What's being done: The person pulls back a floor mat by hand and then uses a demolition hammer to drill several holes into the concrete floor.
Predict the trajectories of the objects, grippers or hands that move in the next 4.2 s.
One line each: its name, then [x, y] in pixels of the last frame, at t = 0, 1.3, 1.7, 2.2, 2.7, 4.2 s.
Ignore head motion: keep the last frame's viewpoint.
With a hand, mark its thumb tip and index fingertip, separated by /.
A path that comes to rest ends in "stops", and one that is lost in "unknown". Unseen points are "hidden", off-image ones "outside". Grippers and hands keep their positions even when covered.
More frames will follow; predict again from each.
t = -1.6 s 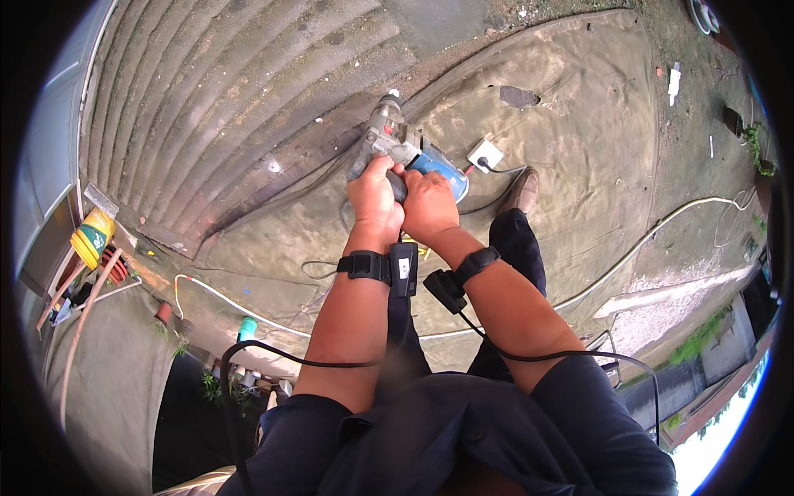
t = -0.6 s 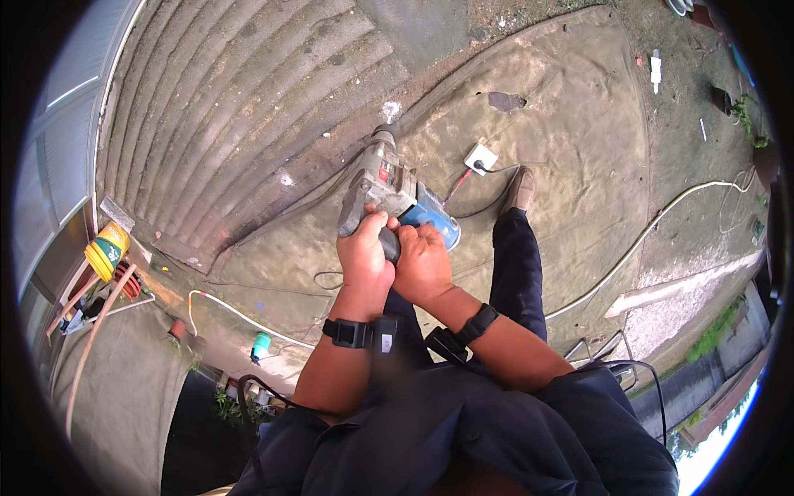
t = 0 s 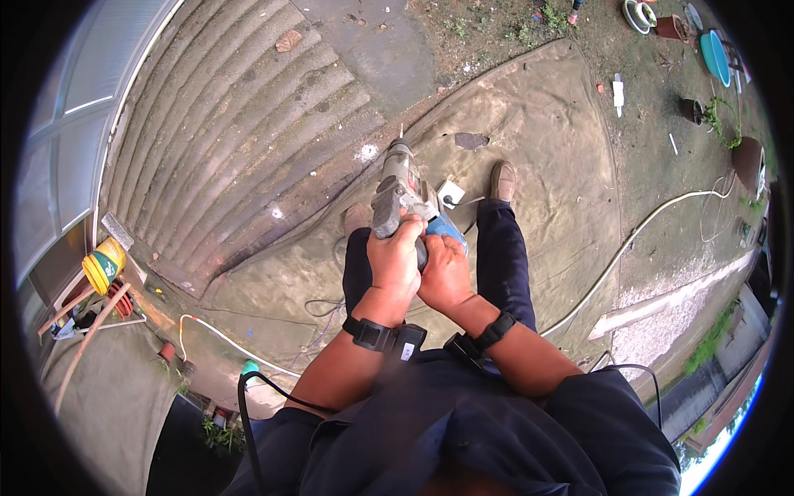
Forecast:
grey and blue demolition hammer: [409, 202] [495, 155] [488, 145] [487, 144] [486, 142] [489, 136]
left hand: [416, 221]/[407, 210] [511, 177]/[500, 164] [505, 164]/[492, 150] [504, 163]/[491, 151] [503, 166]/[490, 154] [506, 153]/[498, 145]
right hand: [416, 262]/[423, 242] [498, 217]/[505, 193] [493, 205]/[497, 182] [491, 202]/[500, 188] [489, 204]/[501, 187] [498, 189]/[501, 176]

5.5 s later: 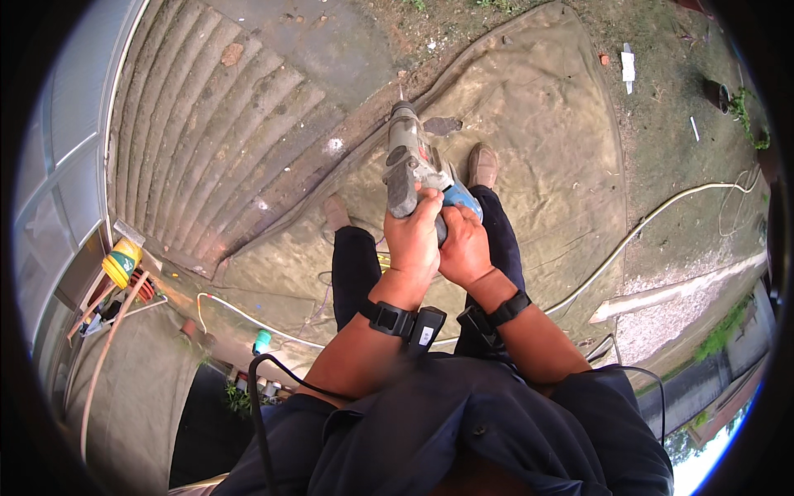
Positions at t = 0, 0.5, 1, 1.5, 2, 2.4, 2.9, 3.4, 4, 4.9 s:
grey and blue demolition hammer: [416, 170] [419, 165] [422, 163] [423, 164] [423, 160] [422, 161] [424, 157] [421, 151] [425, 132] [415, 126]
left hand: [435, 197]/[421, 184] [438, 192]/[424, 180] [444, 187]/[429, 176] [443, 190]/[428, 177] [442, 185]/[430, 174] [440, 184]/[431, 174] [434, 181]/[421, 170] [434, 168]/[428, 162] [432, 142]/[423, 138] [419, 133]/[413, 132]
right hand: [429, 234]/[435, 213] [430, 234]/[438, 206] [434, 227]/[443, 206] [436, 229]/[443, 206] [438, 224]/[443, 200] [433, 223]/[443, 203] [438, 217]/[441, 199] [431, 210]/[440, 191] [439, 185]/[445, 166] [429, 171]/[431, 156]

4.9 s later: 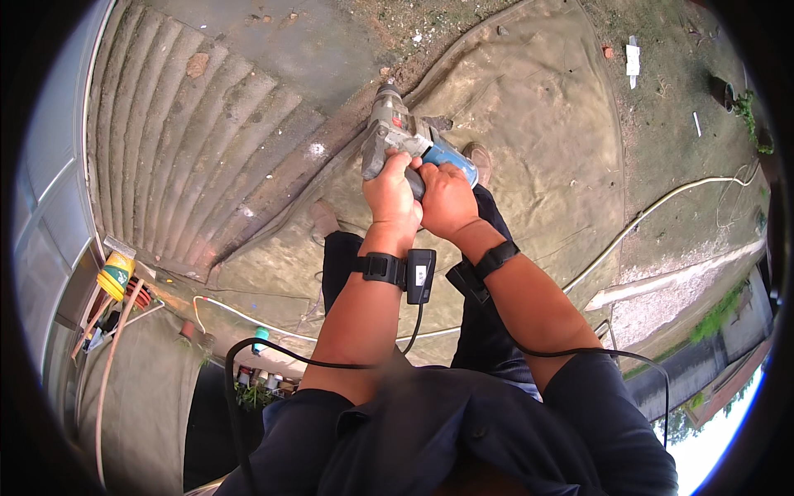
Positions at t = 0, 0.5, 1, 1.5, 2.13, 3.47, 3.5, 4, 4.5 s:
grey and blue demolition hammer: [402, 139] [406, 138] [409, 137] [409, 134] [405, 134] [415, 245] [418, 249] [468, 292] [499, 296]
left hand: [406, 150]/[400, 148] [405, 146]/[400, 145] [405, 147]/[400, 144] [406, 145]/[400, 144] [399, 142]/[396, 142] [407, 275]/[394, 253] [410, 279]/[397, 257] [468, 324]/[453, 295] [509, 323]/[506, 310]
right hand: [418, 188]/[421, 170] [416, 187]/[418, 166] [414, 188]/[418, 164] [416, 186]/[418, 164] [411, 181]/[412, 161] [409, 308]/[413, 282] [411, 313]/[415, 287] [454, 345]/[462, 318] [478, 337]/[492, 321]

